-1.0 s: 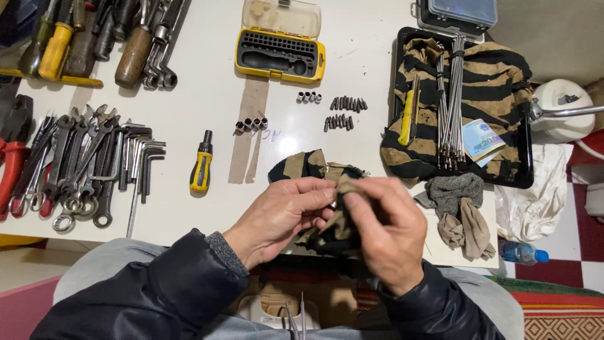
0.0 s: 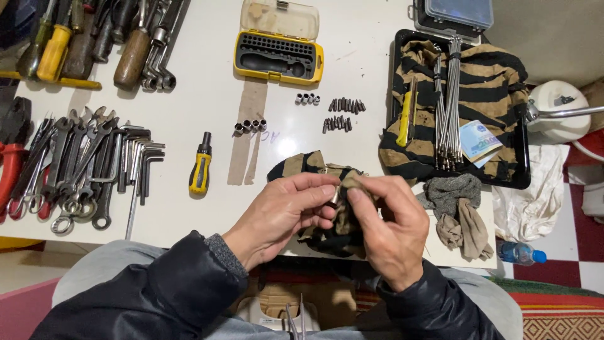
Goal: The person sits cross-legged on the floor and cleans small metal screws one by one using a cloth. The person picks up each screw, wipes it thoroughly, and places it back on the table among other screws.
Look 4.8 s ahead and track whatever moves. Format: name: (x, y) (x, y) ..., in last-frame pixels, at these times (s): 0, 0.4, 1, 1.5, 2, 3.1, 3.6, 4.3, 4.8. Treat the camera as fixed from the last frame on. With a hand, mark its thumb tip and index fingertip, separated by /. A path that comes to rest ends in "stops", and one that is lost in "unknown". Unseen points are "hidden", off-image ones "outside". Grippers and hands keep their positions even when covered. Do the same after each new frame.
left hand: (333, 192)/(343, 184) (334, 195)/(344, 188) (330, 194)/(341, 187) (330, 194)/(342, 186) (331, 200)/(339, 193) (329, 199)/(338, 194) (326, 187)/(334, 185) (332, 196)/(336, 194) (330, 188)/(335, 191)
right hand: (354, 192)/(354, 178) (354, 185)/(355, 172) (360, 189)/(359, 179) (342, 205)/(343, 190) (346, 202)/(345, 185) (335, 216)/(335, 202) (344, 211)/(342, 196) (330, 215)/(327, 202) (364, 191)/(361, 182)

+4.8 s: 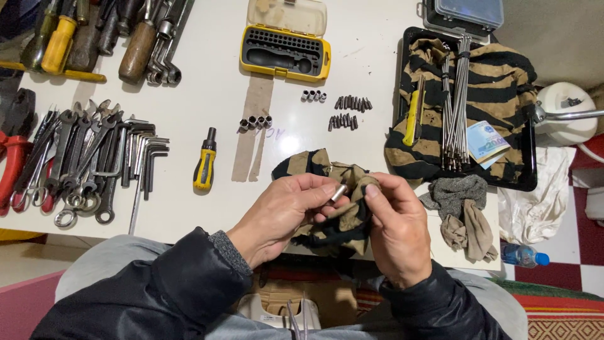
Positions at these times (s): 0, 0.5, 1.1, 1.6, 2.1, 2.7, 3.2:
small silver metal socket: (338, 193) (339, 197) (341, 202) (340, 206) hidden hidden hidden
left hand: (336, 186)/(341, 189) (336, 193)/(340, 197) (342, 197)/(345, 199) (340, 200)/(341, 205) (339, 200)/(343, 204) (339, 201)/(340, 204) (334, 195)/(336, 193)
right hand: (370, 190)/(367, 180) (363, 192)/(362, 182) (363, 195)/(360, 184) (351, 201)/(355, 183) (348, 203)/(347, 187) (351, 198)/(352, 184) (348, 199)/(346, 188)

